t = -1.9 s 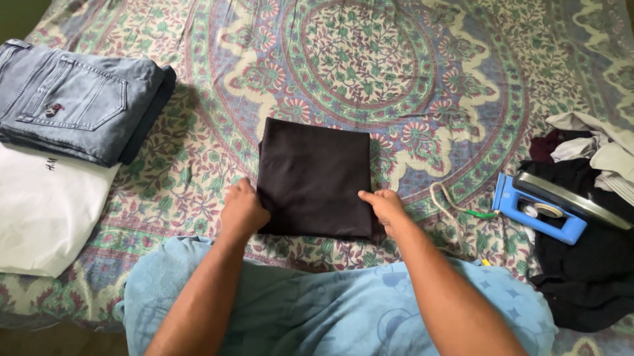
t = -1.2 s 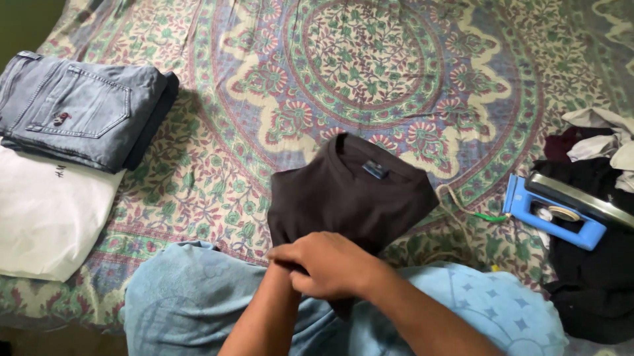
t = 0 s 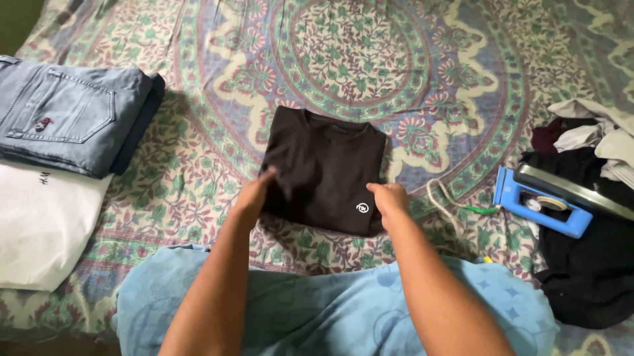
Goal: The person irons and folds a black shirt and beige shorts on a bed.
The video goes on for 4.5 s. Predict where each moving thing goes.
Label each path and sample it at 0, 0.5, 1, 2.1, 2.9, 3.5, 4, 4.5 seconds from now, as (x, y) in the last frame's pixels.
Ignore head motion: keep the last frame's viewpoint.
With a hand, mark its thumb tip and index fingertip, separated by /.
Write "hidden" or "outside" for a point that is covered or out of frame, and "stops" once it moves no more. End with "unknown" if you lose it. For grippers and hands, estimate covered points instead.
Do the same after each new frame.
black T-shirt: (322, 173) (322, 196) (316, 199) outside outside (24, 226) outside (11, 221)
left hand: (261, 173)/(273, 184) (275, 228)/(264, 236) (274, 183)/(268, 178) outside (4, 275)/outside outside outside (183, 197)/(168, 169)
right hand: (368, 188)/(377, 192) (370, 209)/(374, 213) (359, 190)/(362, 187) outside (246, 209)/(243, 194) (247, 211)/(240, 195) (246, 217)/(239, 200) (405, 184)/(402, 172)

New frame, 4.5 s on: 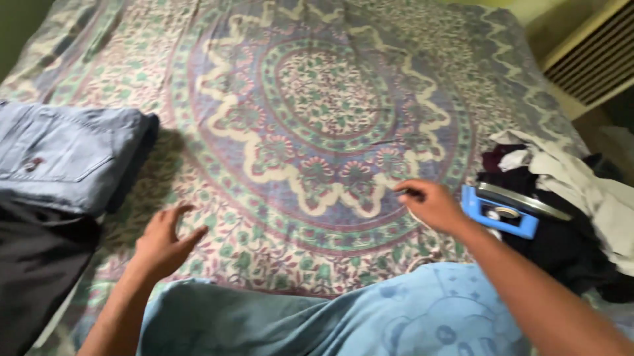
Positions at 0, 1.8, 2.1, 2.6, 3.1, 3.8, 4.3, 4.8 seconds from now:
beige shorts: (584, 193) (456, 78) (317, 178) (321, 178) (368, 185) (422, 177) (446, 203) (451, 205)
left hand: (201, 230)/(183, 205) (256, 231)/(249, 215) (256, 228)/(242, 206) (246, 216)/(240, 211) (404, 241)/(419, 229) (397, 231)/(385, 213) (484, 278)/(480, 262) (435, 219)/(430, 206)
right hand: (402, 201)/(397, 192) outside/(586, 5) (400, 179)/(400, 174) (349, 221)/(344, 208) (367, 221)/(359, 206) (392, 239)/(384, 223) (430, 261)/(419, 242) (407, 255)/(397, 237)

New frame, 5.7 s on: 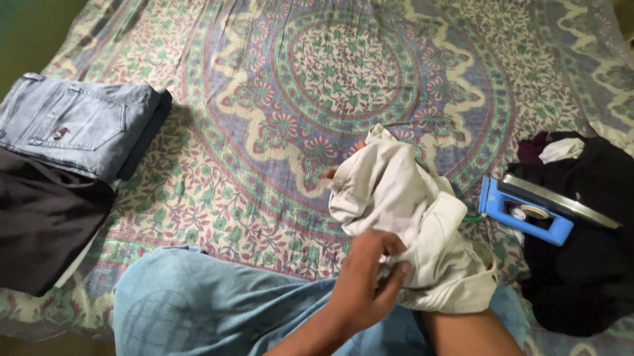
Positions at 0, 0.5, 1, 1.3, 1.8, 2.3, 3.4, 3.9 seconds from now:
beige shorts: (411, 218) (411, 220) (354, 202) (300, 183) (283, 186) (291, 206) (305, 212) (312, 200)
left hand: (405, 267)/(396, 250) (425, 295)/(427, 274) (286, 167)/(291, 164) (208, 139)/(219, 142) (146, 159)/(159, 147) (216, 204)/(230, 208) (252, 195)/(244, 208) (361, 218)/(364, 183)
right hand: (379, 282)/(369, 258) (355, 252)/(345, 228) (334, 223)/(324, 199) (352, 207)/(341, 180) (426, 161)/(430, 155) (359, 196)/(367, 177) (305, 244)/(300, 228) (342, 182)/(329, 182)

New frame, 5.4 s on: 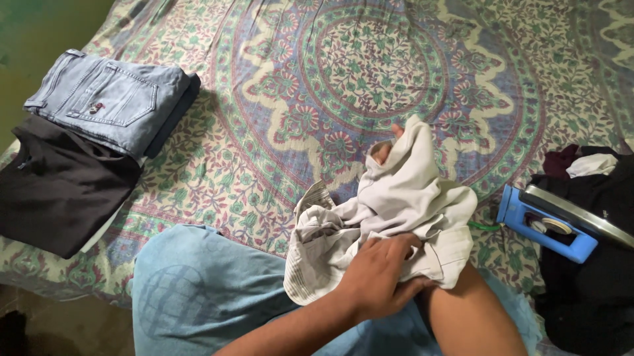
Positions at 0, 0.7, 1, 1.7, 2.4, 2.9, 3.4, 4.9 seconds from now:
beige shorts: (386, 218) (322, 144) (325, 88) (335, 173) (321, 184) (323, 195) (334, 198) (302, 143)
left hand: (430, 285)/(418, 247) (225, 31)/(213, 24) unknown
right hand: (385, 142)/(389, 136) (407, 146)/(390, 141) (478, 127)/(469, 128) (346, 219)/(364, 195) (404, 211)/(411, 217) (372, 219)/(373, 213) (517, 112)/(509, 111) (334, 230)/(317, 206)

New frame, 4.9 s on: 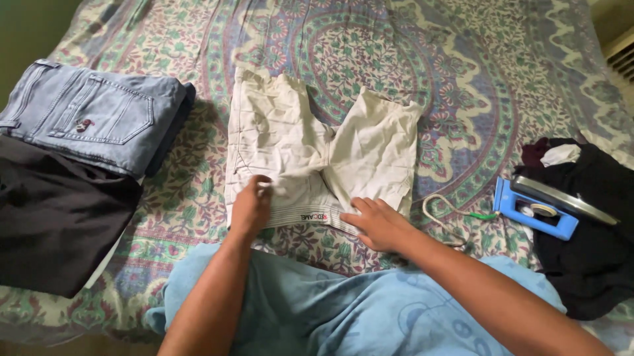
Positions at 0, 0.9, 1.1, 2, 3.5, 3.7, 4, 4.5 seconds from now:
beige shorts: (322, 153) (323, 156) (323, 155) (326, 158) (341, 154) (346, 155) (341, 158) (339, 155)
left hand: (269, 190)/(268, 182) (282, 184)/(288, 195) (291, 194)/(291, 202) (295, 208)/(294, 208) (331, 155)/(338, 148) (343, 177)/(339, 156) (325, 202)/(332, 183) (315, 196)/(321, 183)
right hand: (361, 238)/(343, 215) (327, 175)/(326, 168) (330, 172)/(325, 167) (327, 176)/(325, 172) (348, 173)/(349, 170) (352, 174)/(350, 168) (342, 177)/(342, 178) (339, 176)/(340, 176)

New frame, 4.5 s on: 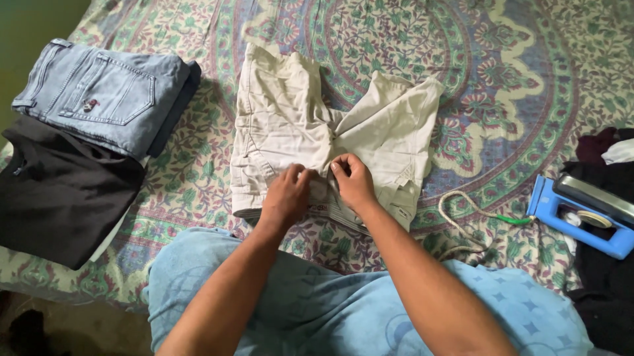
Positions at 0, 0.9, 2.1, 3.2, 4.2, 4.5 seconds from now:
left hand: (304, 187)/(310, 173) (297, 184)/(297, 178) (331, 199)/(316, 185) (309, 172)/(318, 155) (297, 221)/(301, 194) (295, 211)/(296, 197)
right hand: (332, 166)/(333, 165) (339, 170)/(337, 173) (329, 184)/(329, 170) (325, 176)/(325, 172) (321, 201)/(327, 189) (340, 226)/(337, 208)

